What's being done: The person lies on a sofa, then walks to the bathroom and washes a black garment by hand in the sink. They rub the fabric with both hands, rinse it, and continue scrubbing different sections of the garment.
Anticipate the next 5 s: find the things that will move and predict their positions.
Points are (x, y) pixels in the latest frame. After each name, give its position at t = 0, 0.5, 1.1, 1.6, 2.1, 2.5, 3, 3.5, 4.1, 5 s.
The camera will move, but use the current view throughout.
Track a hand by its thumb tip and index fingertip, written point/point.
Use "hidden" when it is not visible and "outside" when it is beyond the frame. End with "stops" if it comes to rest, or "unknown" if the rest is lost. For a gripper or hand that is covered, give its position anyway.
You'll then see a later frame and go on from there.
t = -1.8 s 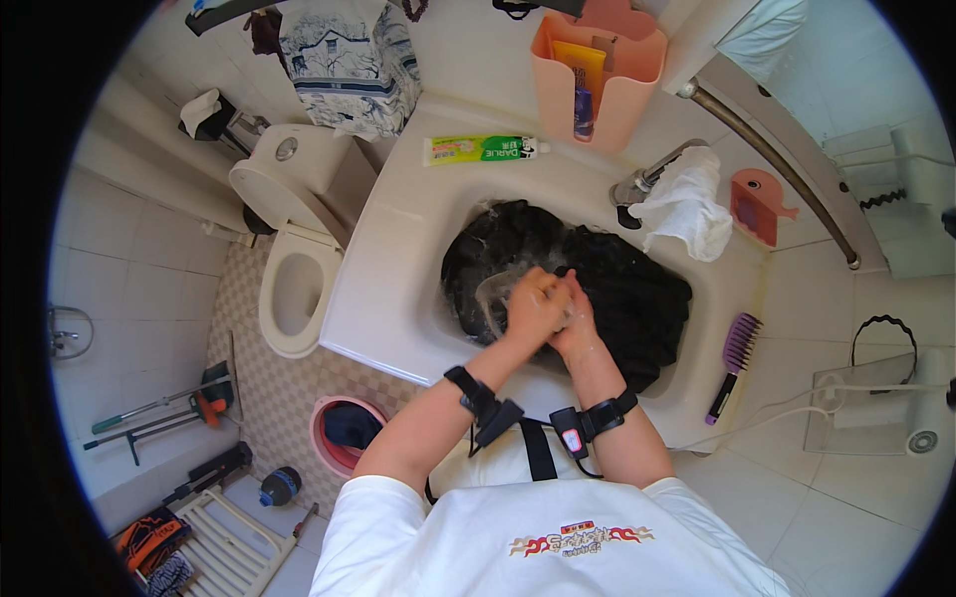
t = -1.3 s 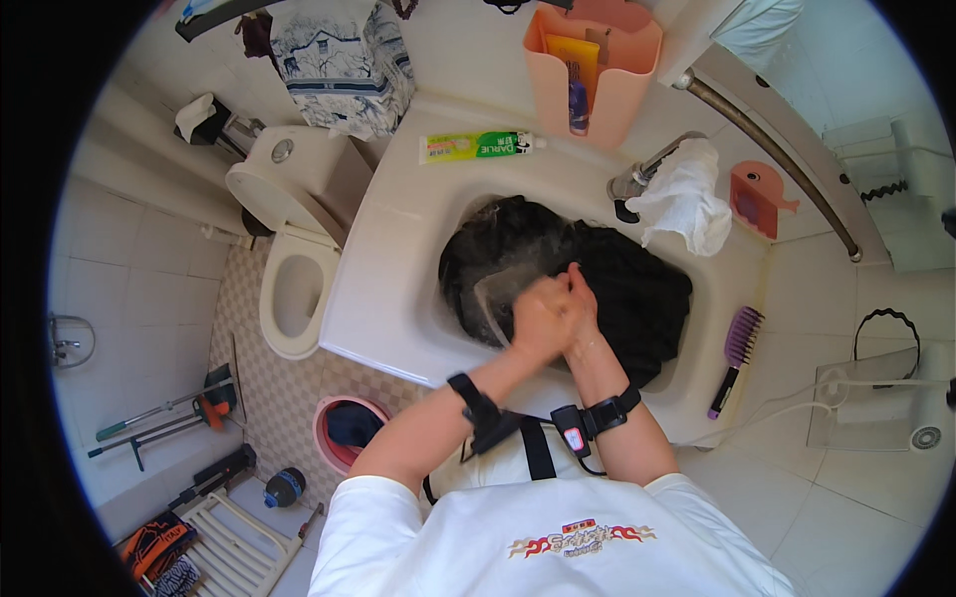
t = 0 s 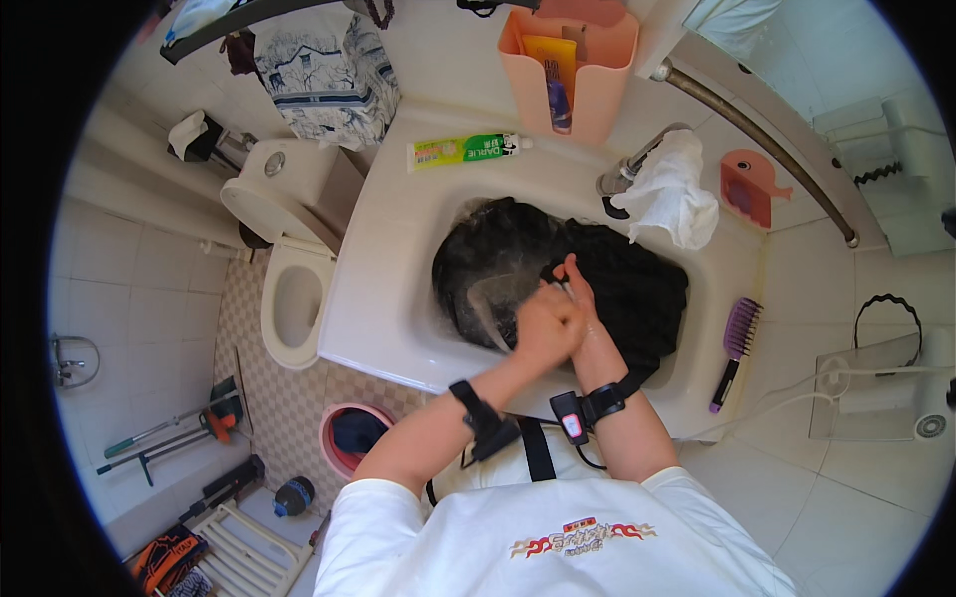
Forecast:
black garment with white trim: (520, 266) (525, 277) (526, 286) (547, 297) (586, 299) (561, 301) (566, 302) (538, 268) (521, 260) (545, 296)
left hand: (585, 301)/(566, 317) (518, 245)/(520, 272) (482, 229)/(499, 258) (517, 239)/(541, 255) (571, 314)/(570, 296) (547, 272)/(542, 274) (559, 255)/(554, 264) (579, 282)/(568, 307) (556, 258)/(550, 292) (489, 217)/(499, 255)
right hand: (572, 261)/(554, 268) (555, 265)/(538, 279) (538, 314)/(546, 276) (608, 268)/(600, 278) (627, 263)/(611, 269) (576, 321)/(583, 309) (617, 245)/(604, 284) (575, 240)/(571, 284) (550, 254)/(549, 284) (610, 248)/(600, 275)

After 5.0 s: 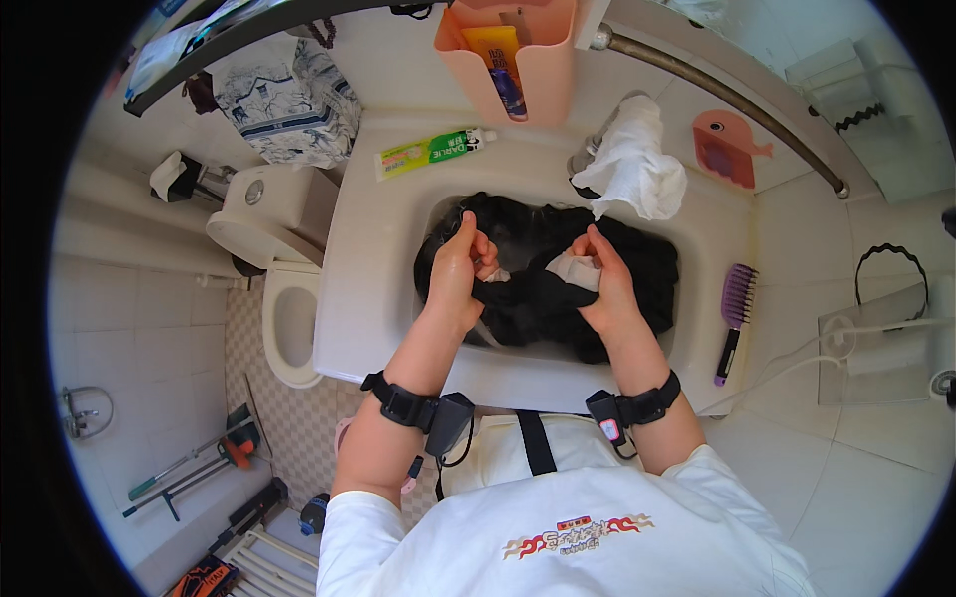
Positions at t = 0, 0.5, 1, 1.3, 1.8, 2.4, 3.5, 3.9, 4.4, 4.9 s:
black garment with white trim: (529, 284) (535, 281) (553, 287) (541, 288) (544, 297) (553, 293) (505, 276) (514, 244) (516, 246) (510, 241)
left hand: (465, 211)/(479, 248) (482, 215)/(510, 235) (550, 294)/(545, 273) (525, 269)/(519, 267) (507, 269)/(519, 268) (529, 268)/(540, 269) (482, 251)/(490, 260) (510, 233)/(513, 262) (512, 230)/(517, 259) (523, 237)/(536, 268)
right hand: (591, 229)/(584, 257) (542, 287)/(549, 274) (569, 278)/(568, 259) (559, 313)/(559, 277) (576, 300)/(575, 284) (585, 232)/(574, 224) (511, 250)/(514, 257) (529, 244)/(516, 261) (528, 235)/(521, 253) (537, 246)/(531, 264)

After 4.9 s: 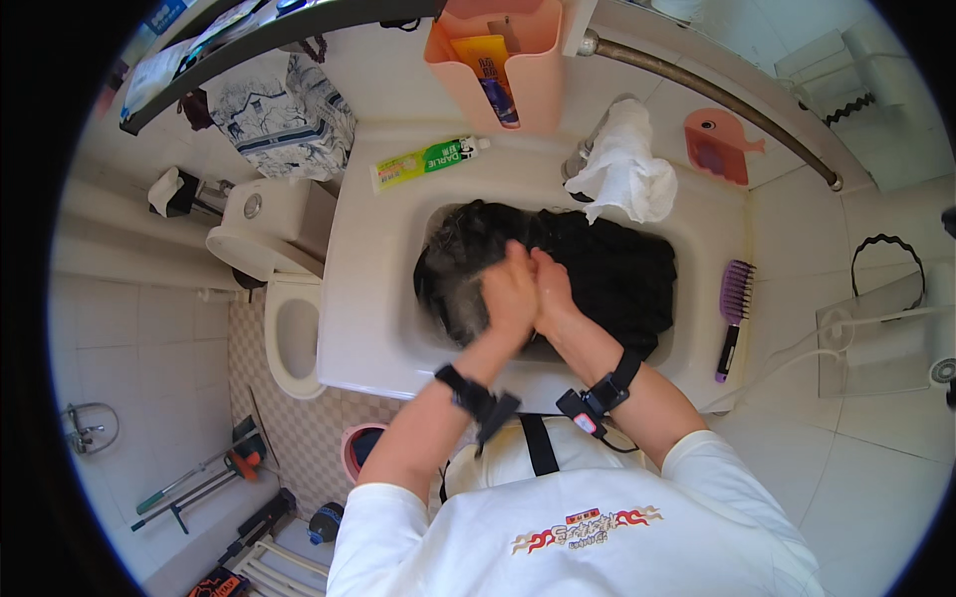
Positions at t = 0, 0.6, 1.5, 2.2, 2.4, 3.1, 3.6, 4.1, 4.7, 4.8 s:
black garment with white trim: (505, 248) (519, 256) (511, 278) (530, 284) (509, 261) (502, 249) (511, 267) (496, 278) (499, 252) (499, 258)
left hand: (518, 243)/(532, 273) (517, 242)/(528, 279) (462, 229)/(472, 254) (497, 241)/(514, 257) (542, 269)/(534, 300) (530, 253)/(520, 286) (497, 244)/(497, 271) (471, 299)/(490, 276) (525, 275)/(524, 277) (560, 294)/(549, 295)
right hand: (532, 251)/(527, 269) (531, 258)/(530, 284) (536, 278)/(534, 269) (578, 224)/(557, 247) (547, 226)/(541, 263) (531, 238)/(526, 270) (525, 243)/(515, 270) (521, 303)/(512, 277) (531, 245)/(507, 263) (541, 238)/(519, 247)

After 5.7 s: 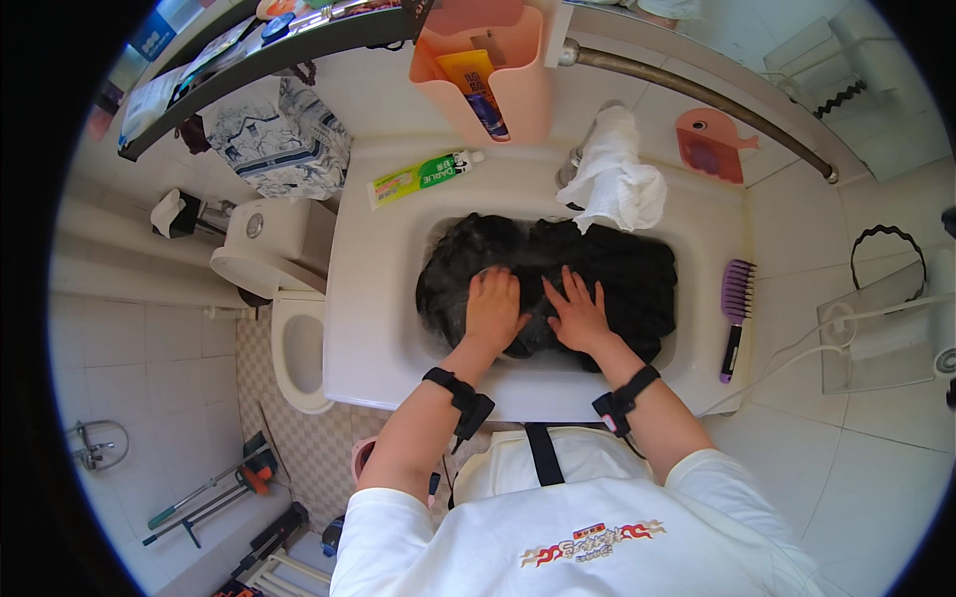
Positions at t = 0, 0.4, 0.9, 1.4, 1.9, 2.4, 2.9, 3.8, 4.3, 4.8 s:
black garment with white trim: (526, 284) (511, 278) (511, 273) (498, 268) (504, 286) (506, 275) (507, 276) (538, 280) (499, 275) (493, 271)
left hand: (518, 304)/(511, 273) (494, 265)/(492, 244) (476, 267)/(492, 240) (536, 286)/(522, 301) (492, 310)/(494, 292) (543, 314)/(556, 302) (488, 243)/(491, 241) (531, 309)/(537, 284) (551, 289)/(545, 291) (519, 270)/(515, 284)
right hand: (554, 314)/(548, 279) (555, 281)/(564, 266) (589, 240)/(564, 226) (554, 259)/(539, 278) (530, 317)/(524, 271) (553, 249)/(528, 248) (550, 276)/(543, 264) (598, 230)/(566, 222) (550, 250)/(539, 266) (546, 264)/(540, 277)

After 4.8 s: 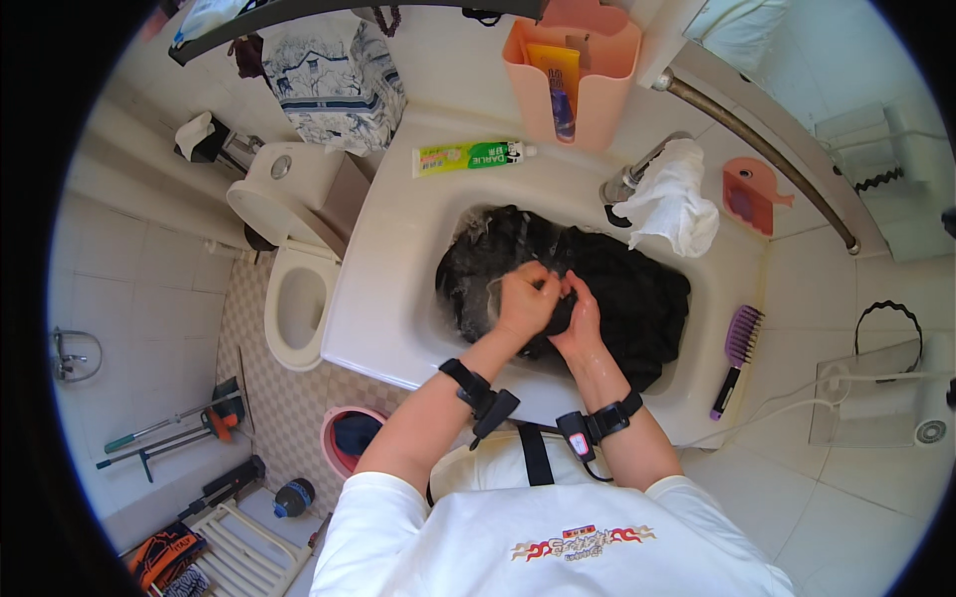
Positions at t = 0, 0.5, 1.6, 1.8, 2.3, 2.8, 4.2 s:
left hand: (549, 270)/(541, 283) (493, 306)/(505, 289) (571, 282)/(564, 287) (555, 274)/(548, 283) (505, 292)/(502, 288) (587, 327)/(593, 318) (553, 313)/(571, 312)
right hand: (575, 270)/(567, 281) (535, 307)/(536, 275) (571, 253)/(554, 260) (565, 256)/(553, 271) (562, 299)/(562, 278) (566, 273)/(547, 262) (577, 270)/(546, 279)

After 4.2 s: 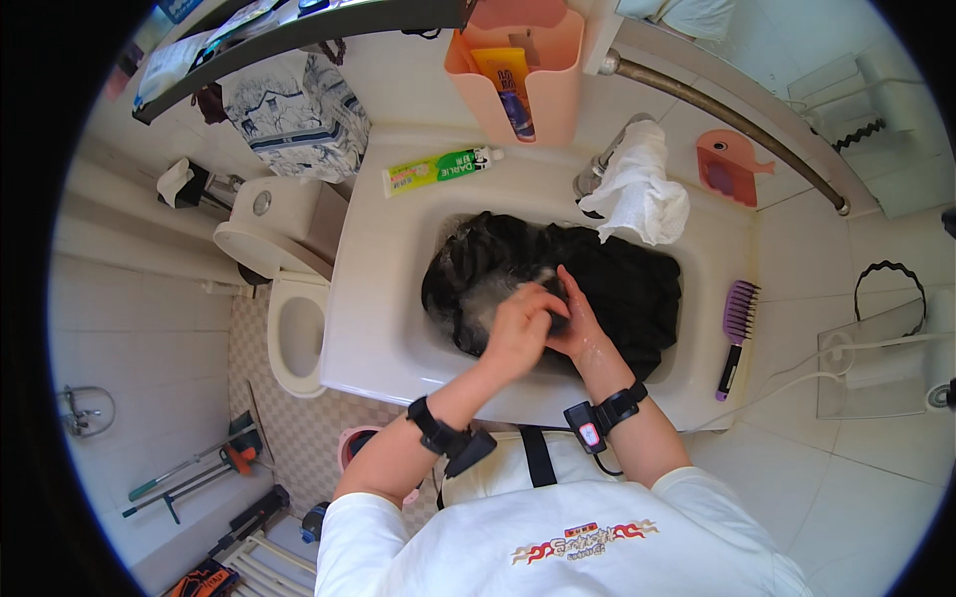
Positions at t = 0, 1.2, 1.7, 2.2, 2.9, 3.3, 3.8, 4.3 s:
black garment with white trim: (514, 269) (517, 287) (517, 283) (533, 273) (532, 288) (509, 281) (502, 261) (513, 294)
left hand: (538, 315)/(556, 311) (502, 264)/(495, 277) (515, 294)/(511, 283) (542, 269)/(535, 277) (524, 267)/(517, 279) (497, 314)/(516, 294) (549, 276)/(541, 269) (499, 259)/(490, 267)
right hand: (559, 268)/(530, 280) (551, 280)/(534, 281) (544, 283)/(537, 278) (556, 262)/(532, 268) (554, 270)/(537, 272) (538, 288)/(539, 275) (547, 257)/(535, 261) (532, 284)/(526, 284)

